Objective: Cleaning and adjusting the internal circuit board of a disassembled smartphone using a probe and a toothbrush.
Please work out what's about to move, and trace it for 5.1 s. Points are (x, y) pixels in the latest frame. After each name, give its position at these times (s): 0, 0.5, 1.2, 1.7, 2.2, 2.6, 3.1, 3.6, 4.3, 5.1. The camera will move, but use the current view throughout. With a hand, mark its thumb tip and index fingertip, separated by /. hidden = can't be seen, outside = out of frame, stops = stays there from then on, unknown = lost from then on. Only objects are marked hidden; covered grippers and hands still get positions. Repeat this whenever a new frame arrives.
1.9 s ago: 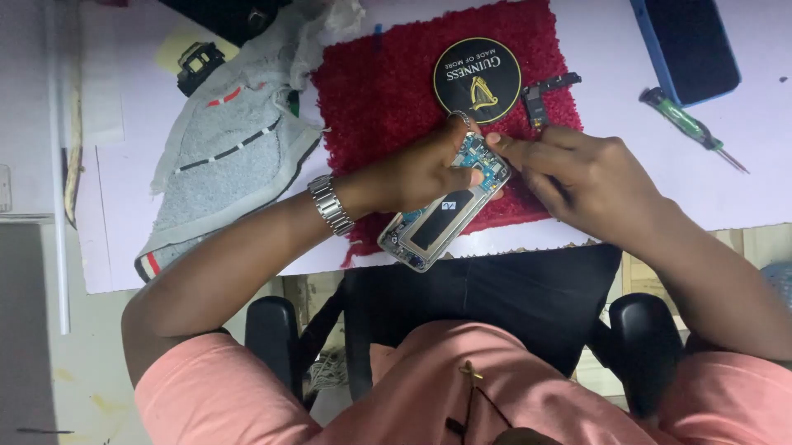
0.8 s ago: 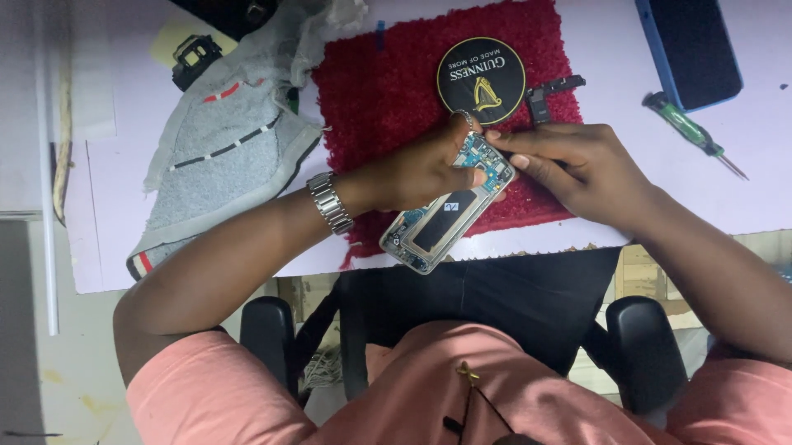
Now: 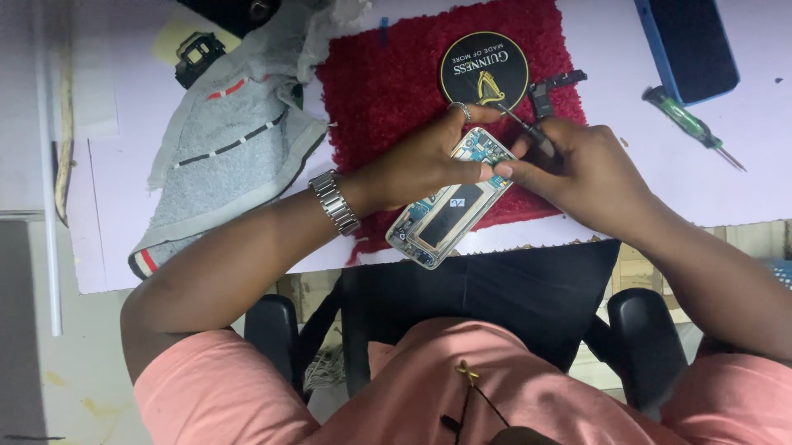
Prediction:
disassembled smartphone: (453, 199) (436, 220) (453, 244) stops
black-handled metal probe: (535, 136) (556, 184) (585, 228) (545, 220) (538, 216) (540, 210) stops
left hand: (488, 170)/(500, 119) (503, 178)/(516, 164) (509, 235)/(515, 207) (506, 224)/(516, 211) (502, 226)/(480, 210) (504, 226)/(480, 206) (504, 224)/(494, 207) (504, 224)/(492, 208) (504, 223)/(499, 209) (505, 221)/(503, 204)
right hand: (502, 172)/(520, 161) (531, 184)/(536, 169) (582, 231)/(559, 208) (550, 229)/(524, 200) (543, 225)/(516, 195) (535, 219)/(514, 192) (544, 217)/(517, 190) (539, 214)/(519, 190) (543, 210)/(515, 188) (530, 216)/(512, 193)

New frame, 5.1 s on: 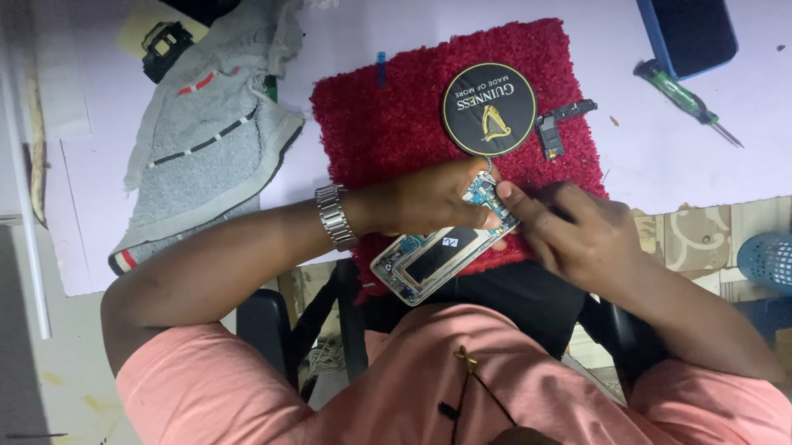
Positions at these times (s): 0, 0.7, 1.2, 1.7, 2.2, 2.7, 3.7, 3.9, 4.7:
black-handled metal probe: (535, 203) (546, 177) (532, 186) (478, 213) (486, 200) (520, 154) (601, 194) (595, 164) (539, 196)
left hand: (500, 219)/(498, 200) (502, 219)/(512, 191) (500, 216)/(485, 200) (503, 227)/(523, 180) (503, 225)/(527, 200) (499, 213)/(503, 187) (487, 198)/(493, 173) (494, 206)/(467, 196) (494, 206)/(486, 192)
right hand: (527, 211)/(508, 188) (540, 191)/(560, 143) (502, 192)/(514, 180) (495, 173)/(517, 194) (490, 179)/(498, 170) (496, 166)/(495, 161) (554, 191)/(546, 189) (549, 151)/(579, 146) (548, 201)/(506, 169)

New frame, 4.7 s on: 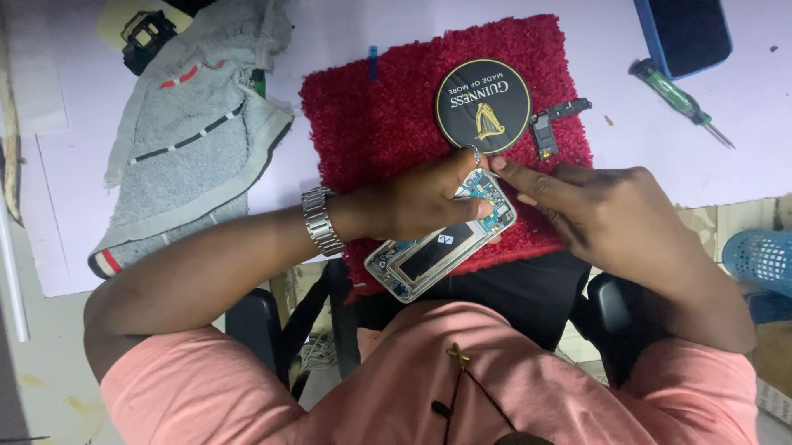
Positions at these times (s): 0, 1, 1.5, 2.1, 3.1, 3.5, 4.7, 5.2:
black-handled metal probe: (535, 195) (575, 223) (545, 216) (542, 210) (542, 185) (543, 220) (534, 210) (535, 224)
left hand: (489, 205)/(481, 191) (476, 271)/(483, 228) (478, 285)/(485, 223) (477, 280)/(490, 219) (469, 281)/(490, 223) stops
right hand: (543, 200)/(502, 167) (587, 241)/(566, 209) (539, 221)/(507, 195) (536, 225)/(508, 191) (526, 198)/(499, 174) (538, 225)/(510, 193) (549, 221)/(519, 190) (531, 236)/(511, 195)

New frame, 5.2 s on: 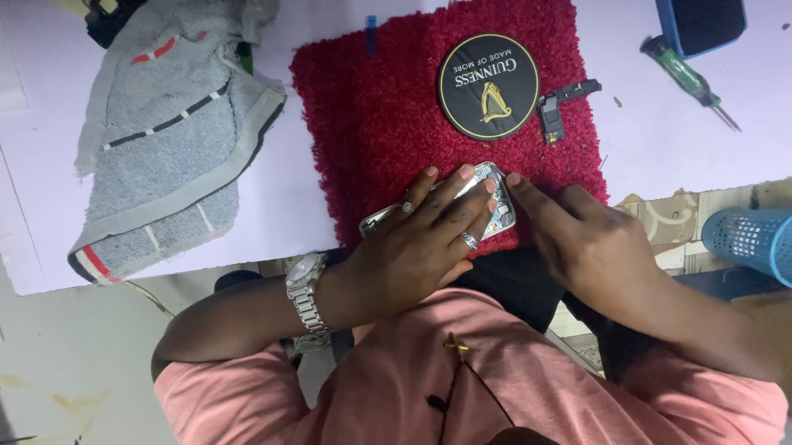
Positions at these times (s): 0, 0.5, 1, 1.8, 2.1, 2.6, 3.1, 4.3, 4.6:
black-handled metal probe: (538, 209) (555, 181) (545, 178) (559, 173) (554, 165) (508, 163) (481, 184) (724, 126) (615, 188)
right hand: (533, 221)/(515, 178) (544, 189)/(514, 174) (523, 184)/(514, 179) (538, 184)/(509, 169) (543, 175)/(515, 155) (494, 180)/(491, 162) (507, 161)/(504, 157) (701, 105)/(663, 48) (572, 175)/(566, 153)

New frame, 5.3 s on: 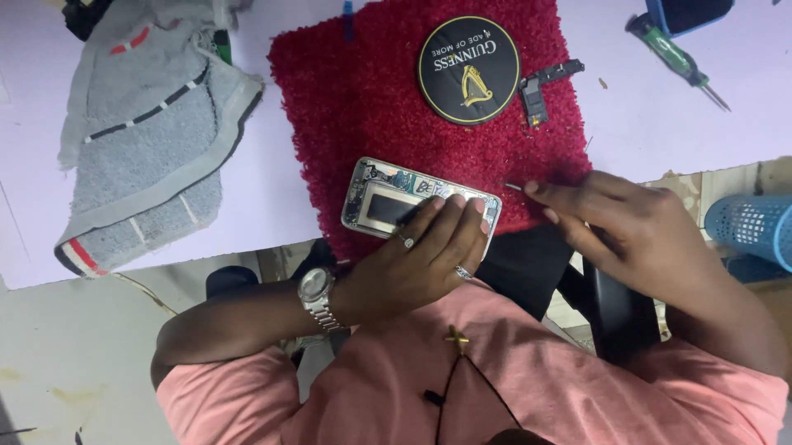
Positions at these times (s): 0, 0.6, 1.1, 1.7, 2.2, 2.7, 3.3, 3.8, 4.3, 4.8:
black-handled metal probe: (563, 210) (553, 222) (556, 220) (541, 218) (548, 228) (544, 227) (518, 210) (535, 213) (500, 200) (497, 197)
right hand: (556, 219)/(532, 189) (564, 230)/(525, 203) (570, 231)/(529, 207) (543, 231)/(505, 197) (554, 245)/(515, 203) (550, 241)/(513, 207) (517, 218)/(480, 187) (546, 233)/(499, 192) (502, 206)/(460, 179) (500, 204)/(464, 190)

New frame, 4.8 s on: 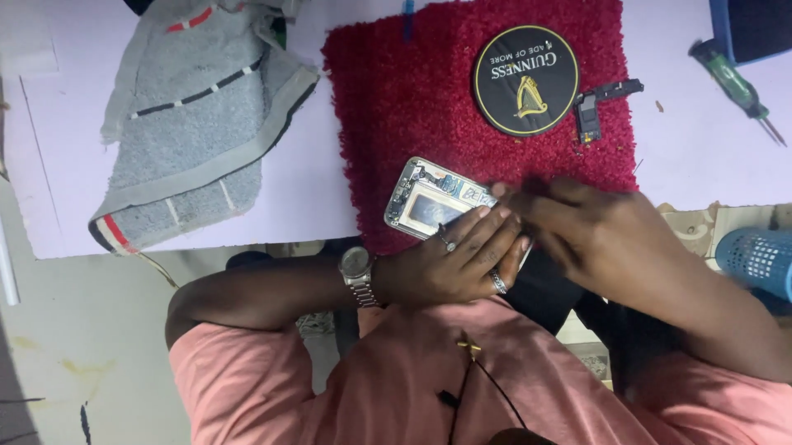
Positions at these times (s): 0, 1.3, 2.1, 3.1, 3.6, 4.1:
black-handled metal probe: (537, 215) (644, 129) stops
green toothbrush: hidden hidden (623, 12) (596, 227) (520, 195) (556, 200)
left hand: (514, 267)/(523, 244) (515, 245)/(529, 235) (518, 253)/(527, 242) (513, 250)/(530, 236) (514, 248)/(528, 237) (510, 239)/(526, 238)

